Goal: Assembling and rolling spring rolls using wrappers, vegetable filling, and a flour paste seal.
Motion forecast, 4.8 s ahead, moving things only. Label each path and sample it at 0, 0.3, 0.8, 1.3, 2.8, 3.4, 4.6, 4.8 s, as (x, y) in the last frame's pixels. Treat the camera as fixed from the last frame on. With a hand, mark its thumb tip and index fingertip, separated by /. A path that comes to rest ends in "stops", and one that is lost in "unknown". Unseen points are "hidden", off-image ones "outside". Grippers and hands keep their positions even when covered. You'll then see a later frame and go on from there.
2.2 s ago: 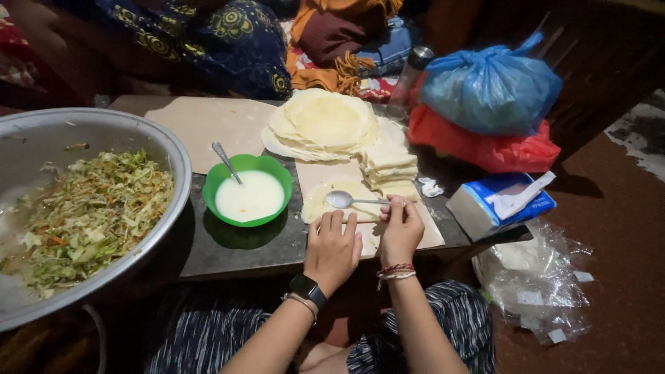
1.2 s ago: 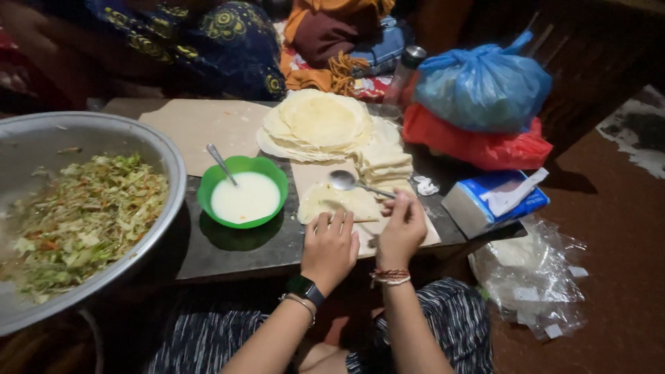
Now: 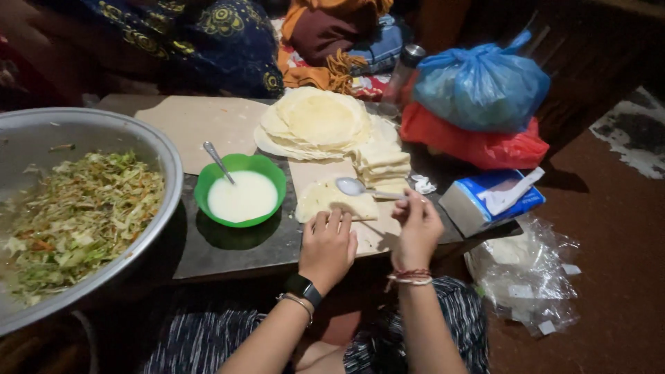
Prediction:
metal spoon: (374, 192) (390, 212) (408, 215) (384, 203) (315, 181) (389, 200) (400, 219) (401, 224)
right hand: (415, 196)/(404, 192) (427, 214)/(418, 211) (440, 224)/(431, 220) (413, 212)/(404, 208) (355, 185)/(345, 181) (416, 208)/(410, 201) (429, 234)/(424, 226) (431, 239)/(426, 232)

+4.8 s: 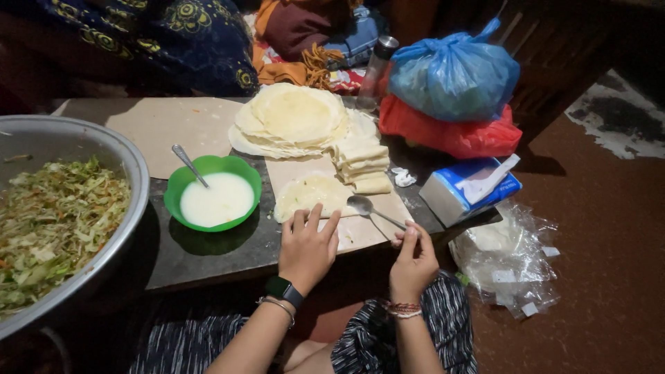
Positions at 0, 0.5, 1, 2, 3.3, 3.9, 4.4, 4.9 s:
metal spoon: (382, 216) (352, 198) (339, 175) (403, 216) stops
left hand: (334, 233)/(338, 211) (335, 234)/(339, 212) (335, 234)/(338, 212) (333, 235)/(338, 214) (292, 232)/(268, 215) (293, 227)/(274, 219) (312, 222)/(301, 204) (310, 230)/(307, 203)
right hand: (413, 230)/(408, 223) (385, 204)/(378, 198) (361, 179)/(355, 174) (437, 226)/(431, 222) (315, 236)/(303, 222) (314, 233)/(308, 218) (316, 233)/(310, 217) (323, 234)/(316, 218)

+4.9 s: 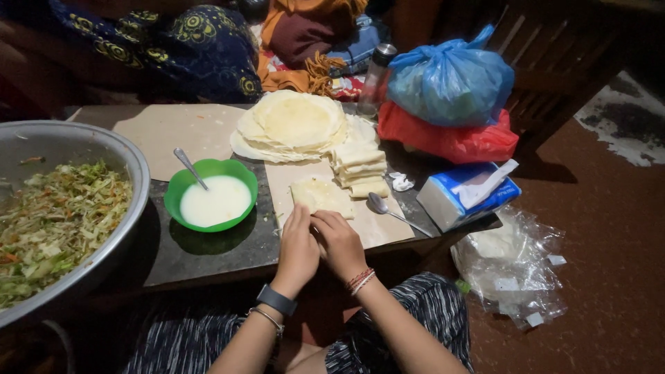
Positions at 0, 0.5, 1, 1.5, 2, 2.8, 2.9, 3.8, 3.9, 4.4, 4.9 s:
left hand: (306, 232)/(303, 205) (304, 239)/(307, 207) (330, 239)/(325, 212) (328, 240)/(329, 213) (332, 242)/(330, 218) (315, 230)/(321, 213) (315, 226)/(321, 210) (311, 228)/(312, 220) (312, 232)/(312, 224) (315, 227)/(318, 217) (313, 218)/(318, 211)
right hand: (317, 235)/(311, 219) (323, 232)/(316, 219) (355, 215)/(360, 220) (336, 208)/(347, 198) (335, 211)/(335, 202) (330, 223)/(330, 212) (329, 222)/(329, 210) (326, 228)/(324, 219) (328, 232)/(327, 222) (330, 223)/(329, 216) (329, 215)/(331, 211)

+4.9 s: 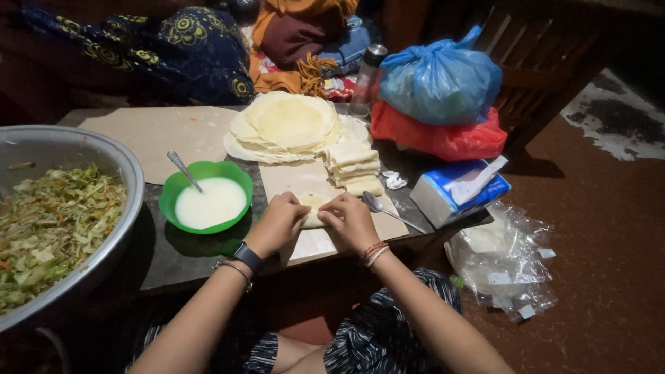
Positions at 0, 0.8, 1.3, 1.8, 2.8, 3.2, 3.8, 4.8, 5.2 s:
spring roll wrapper with filling: (313, 211) (312, 207) (310, 203) (312, 203) (313, 199) (335, 189) (366, 183) (368, 169) (367, 168)
left hand: (305, 218)/(309, 211) (302, 221)/(300, 215) (300, 200)/(298, 196) (307, 209)/(303, 201) (302, 206)/(305, 196) (321, 198)/(322, 186) (353, 184)/(350, 177) (354, 174)/(348, 174) (351, 177)/(349, 173)
right hand: (321, 215)/(322, 211) (326, 219)/(326, 211) (325, 201)/(326, 195) (323, 204)/(321, 193) (322, 204)/(320, 193) (342, 197)/(340, 185) (373, 193)/(372, 175) (371, 175)/(379, 170) (377, 176)/(379, 172)

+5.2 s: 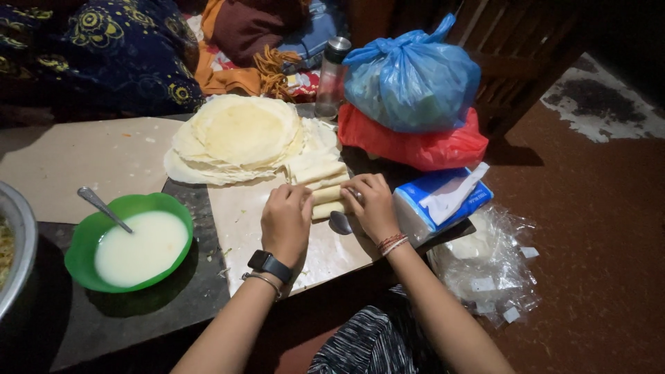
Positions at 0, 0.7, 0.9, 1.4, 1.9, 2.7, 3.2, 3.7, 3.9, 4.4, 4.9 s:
round spring roll wrapper: (243, 130) (243, 130) (243, 130) (250, 127) (245, 129) (278, 253) (287, 250) (266, 241) (264, 244) stops
left hand: (312, 199)/(310, 194) (308, 213)/(305, 192) (293, 222)/(291, 195) (239, 254)/(233, 228) (234, 258)/(228, 235) (223, 297)/(230, 271) (253, 232)/(252, 211) (236, 247)/(234, 240) (240, 258)/(238, 250) (262, 284)/(255, 262) (258, 279)/(260, 265)
right hand: (343, 193)/(346, 188) (340, 197)/(339, 186) (316, 192)/(312, 179) (239, 161)/(239, 150) (240, 154)/(231, 143) (327, 266)/(316, 260) (322, 253)/(323, 246) (299, 223)/(292, 214) (297, 246)/(290, 237) (287, 260)/(280, 250) (287, 260)/(281, 249)

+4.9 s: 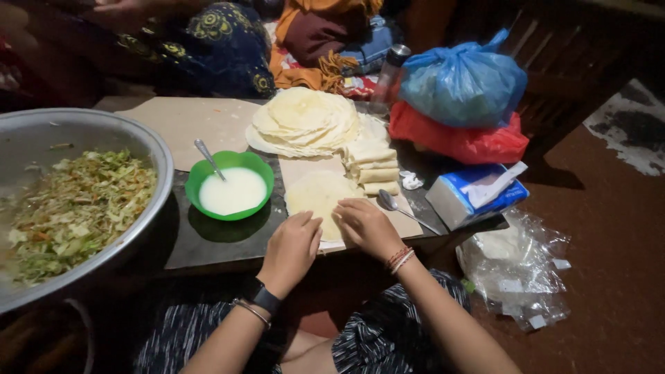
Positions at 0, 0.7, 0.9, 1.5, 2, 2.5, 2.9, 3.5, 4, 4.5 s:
pinch of shredded vegetable filling: hidden hidden hidden hidden (66, 228) (83, 192) (96, 185) (189, 156) (321, 209) (327, 218)
left hand: (318, 232)/(319, 221) (63, 225)/(48, 208) outside outside outside outside outside (99, 214)/(86, 191) (291, 213)/(295, 200) (312, 221)/(313, 204)
right hand: (340, 223)/(335, 213) (171, 177)/(154, 168) (128, 189)/(116, 184) (78, 205)/(55, 209) (83, 219)/(73, 225) (89, 191)/(76, 184) (97, 183)/(88, 179) (201, 153)/(194, 147) (330, 208)/(324, 203) (342, 222)/(336, 208)

